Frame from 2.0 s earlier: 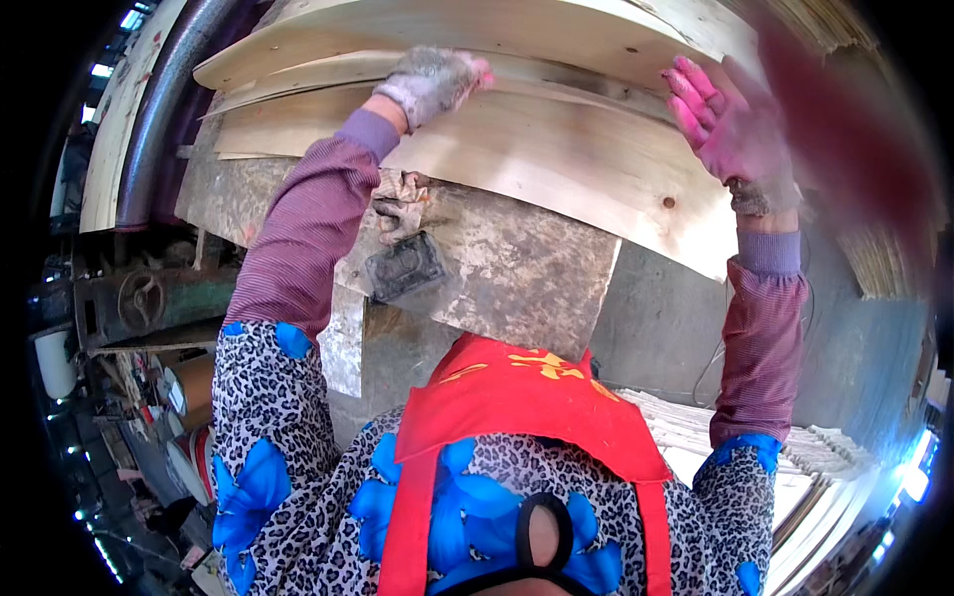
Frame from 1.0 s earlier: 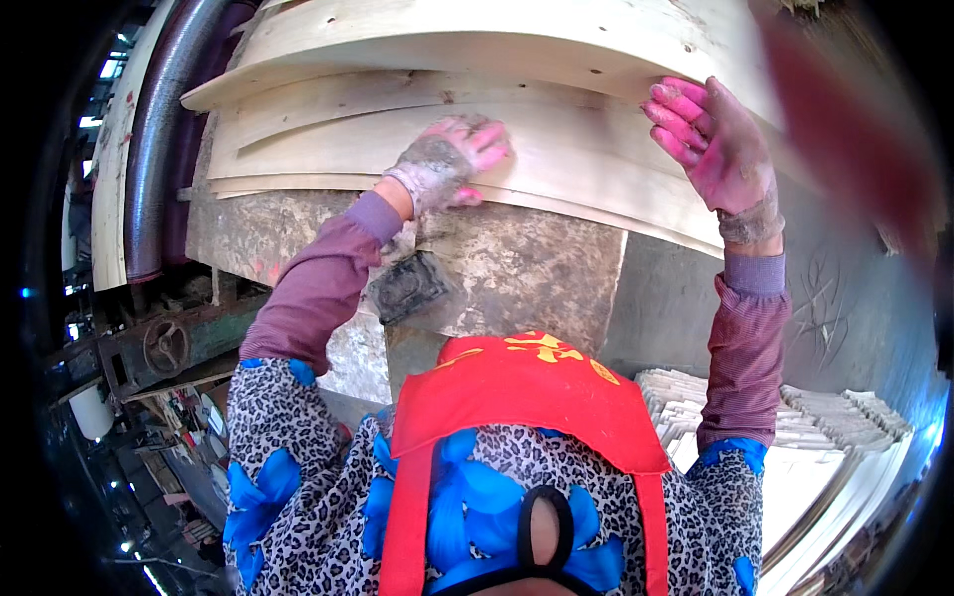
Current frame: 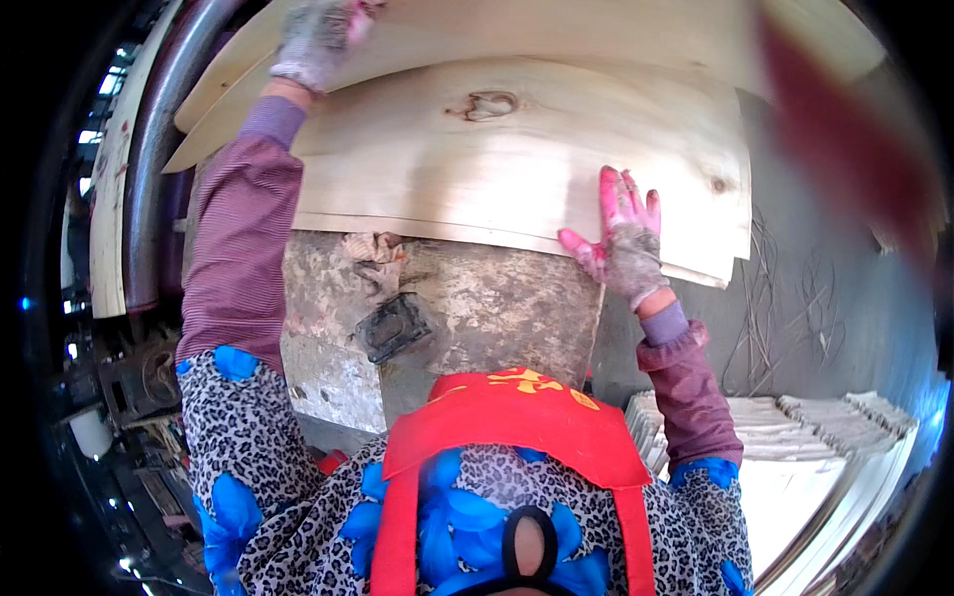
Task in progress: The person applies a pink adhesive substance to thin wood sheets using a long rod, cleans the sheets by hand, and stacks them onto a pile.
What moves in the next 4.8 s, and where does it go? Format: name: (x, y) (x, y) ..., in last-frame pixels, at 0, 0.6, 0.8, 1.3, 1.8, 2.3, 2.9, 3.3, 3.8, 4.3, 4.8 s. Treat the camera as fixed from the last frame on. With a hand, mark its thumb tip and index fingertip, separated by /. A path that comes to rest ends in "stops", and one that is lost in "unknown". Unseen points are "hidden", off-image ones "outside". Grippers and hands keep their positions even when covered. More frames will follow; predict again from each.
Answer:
long-handled scraper with pink-coated blade: hidden hidden hidden hidden hidden (428, 78) (444, 78) (409, 104) (446, 222) (329, 364) (328, 494)
bunch of plain veneer sheets: (492, 27) (517, 51) (473, 62) outside outside outside outside outside outside (379, 55) (379, 55)
left hand: outside (400, 99)/(406, 96) (412, 131)/(414, 122) (441, 210)/(442, 197) (354, 135)/(373, 140) (300, 1)/(315, 3) outside (331, 5)/(336, 10) (395, 15)/(393, 2) (322, 437)/(283, 388) (407, 544)/(398, 537)
right hand: (576, 229)/(613, 173) (672, 204)/(688, 145) (644, 76)/outside outside outside outside (417, 101)/(407, 72) (411, 108)/(409, 103) (472, 215)/(459, 203) (345, 362)/(329, 364) (345, 511)/(340, 515)

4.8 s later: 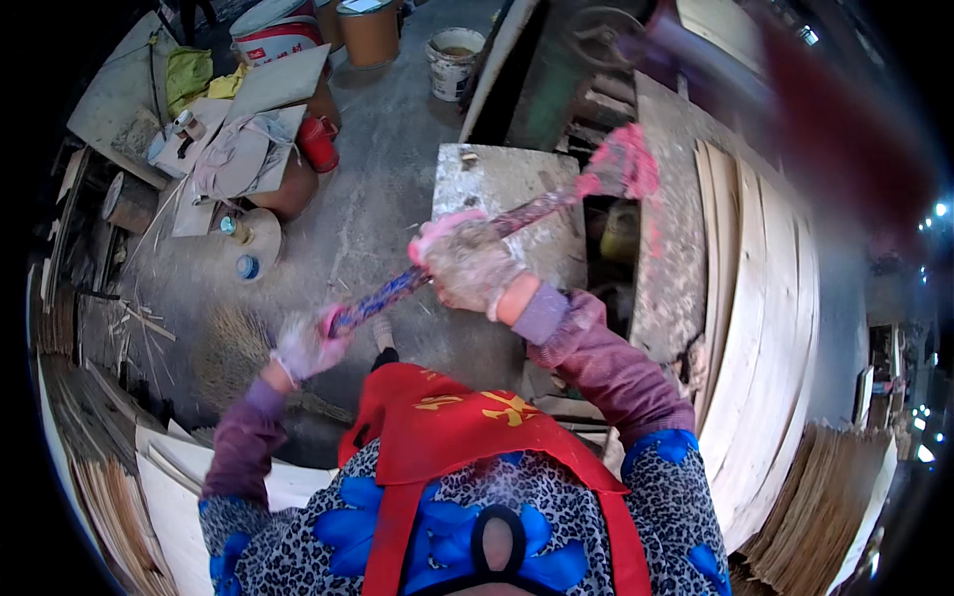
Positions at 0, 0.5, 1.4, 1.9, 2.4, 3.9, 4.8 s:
long-handled scraper with pink-coated blade: (470, 246) (318, 134) (415, 23) (459, 38) (455, 39) outside outside
left hand: (351, 337)/(352, 317) (288, 247)/(284, 250) (435, 27)/(443, 43) (337, 80)/(339, 88) (347, 77)/(346, 86) outside outside
right hand: (443, 270)/(437, 261) (311, 149)/(300, 102) (405, 32)/(412, 39) (459, 49)/(467, 51) (453, 46)/(460, 52) outside outside

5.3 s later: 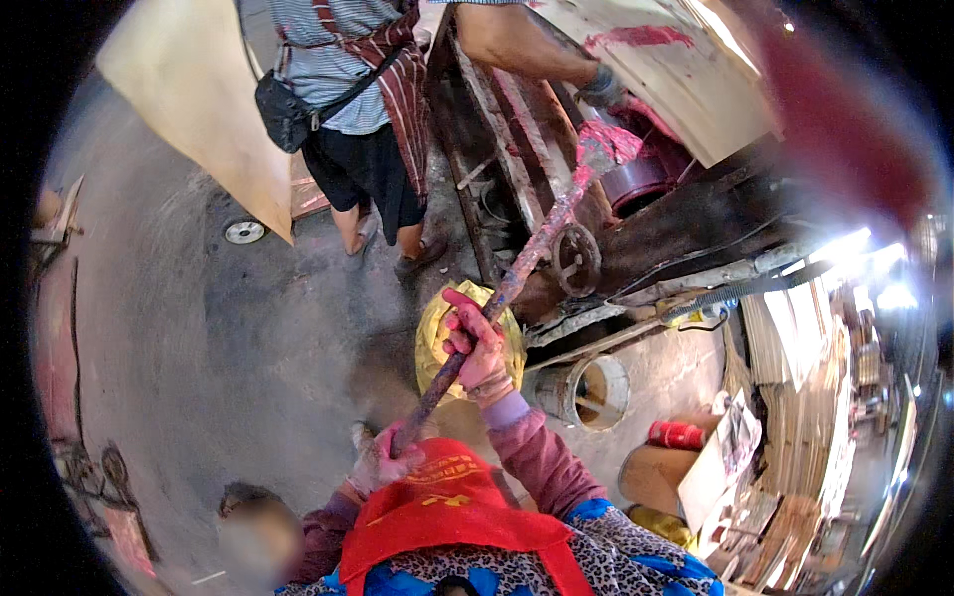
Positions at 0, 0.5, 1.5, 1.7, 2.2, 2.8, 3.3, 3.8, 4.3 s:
long-handled scraper with pink-coated blade: (499, 298) (517, 243) (542, 201) (537, 210) (525, 194) (540, 163) (488, 205) (361, 357) (575, 428)
left hand: (422, 457)/(408, 426) (400, 362)/(392, 364) (435, 241)/(427, 243) (423, 264)/(412, 268) (395, 278)/(400, 281) (451, 200)/(450, 191) (382, 279)/(374, 275) (219, 472)/(208, 457) (511, 476)/(500, 462)
right hand: (472, 313)/(451, 300) (508, 232)/(500, 230) (543, 187)/(526, 190) (536, 194)/(521, 197) (511, 188)/(489, 180) (558, 145)/(553, 153) (483, 191)/(474, 204) (331, 388)/(326, 387) (564, 440)/(562, 432)

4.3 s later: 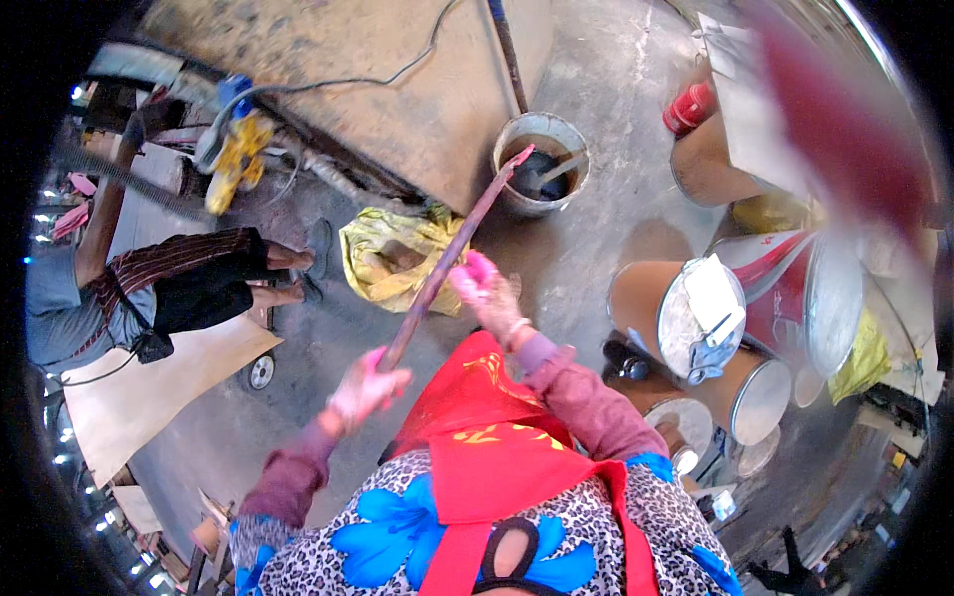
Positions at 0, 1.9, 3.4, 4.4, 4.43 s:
left hand: (408, 377)/(403, 367) outside outside unknown
right hand: (457, 279)/(468, 263) outside outside unknown

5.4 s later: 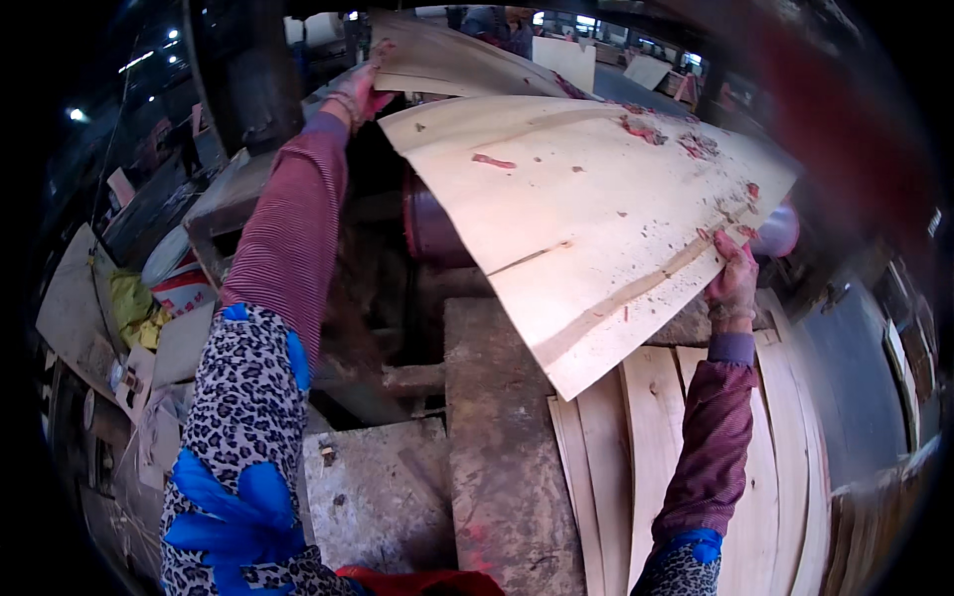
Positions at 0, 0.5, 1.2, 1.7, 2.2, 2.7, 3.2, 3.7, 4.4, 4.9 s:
veneer sheet with glue crumbs: (589, 209) (605, 223) (660, 325) (674, 314) (692, 343) (767, 344) (750, 322) (732, 339) (701, 363) (726, 313)
veneer sheet with pink glue streak: (470, 67) (501, 66) (482, 110) (503, 115) (510, 136) (493, 161) (458, 202) (543, 258) (568, 298) (559, 243)
left hand: (371, 52)/(379, 58) (400, 49)/(398, 44) (326, 142)/(359, 119) (362, 68)/(374, 68) (364, 113)/(383, 98) (353, 147)/(378, 155) (340, 284)/(348, 244) (451, 273)/(464, 282) (370, 268)/(377, 279) (334, 69)/(331, 48)
right hand: (708, 235)/(712, 220) (727, 225)/(720, 214) (802, 342)/(802, 317) (815, 337)/(808, 327) (825, 314)/(819, 307) (872, 305)/(864, 296) (888, 303)/(877, 277) (858, 369)/(855, 353) (691, 231)/(704, 230) (464, 72)/(473, 86)

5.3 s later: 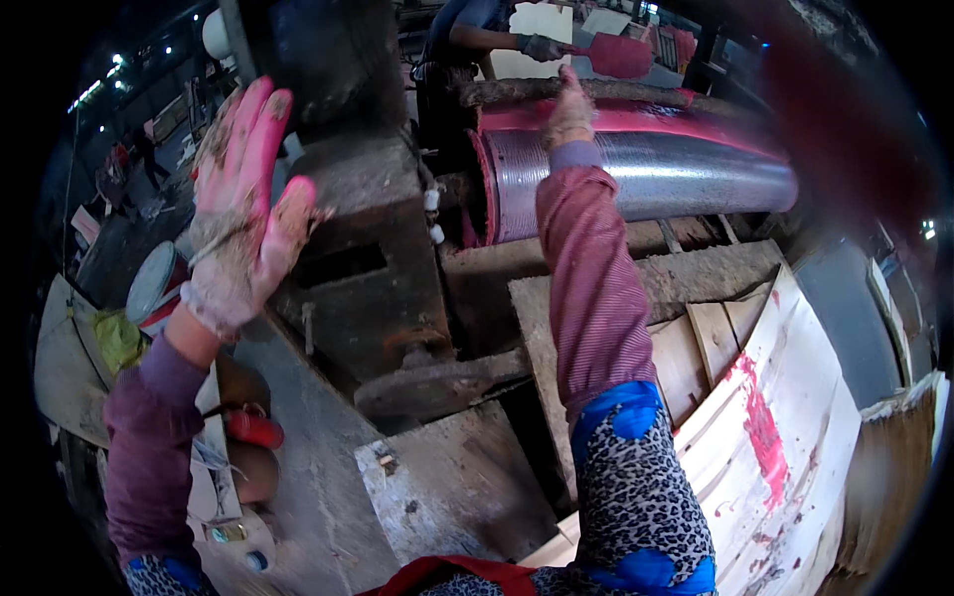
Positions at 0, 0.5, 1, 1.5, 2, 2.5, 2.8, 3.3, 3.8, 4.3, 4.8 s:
long rough wooden pole: (611, 92) (619, 95) (635, 88) (750, 224) (783, 281) (762, 305) (708, 358) (504, 556) outside outside (136, 513)
left hand: (304, 185)/(281, 96) (308, 185)/(289, 95) (308, 190)/(283, 96) (290, 223)/(245, 102) (805, 432)/(783, 417) (794, 480)/(768, 446) outside/(561, 564) outside outside unknown
right hand: (549, 81)/(555, 68) (507, 102)/(524, 80) (543, 70)/(561, 63) (774, 223)/(755, 221) (822, 314)/(784, 308) (816, 249)/(793, 237) (816, 264)/(794, 248) (618, 503)/(601, 511) outside outside (133, 492)/(126, 495)

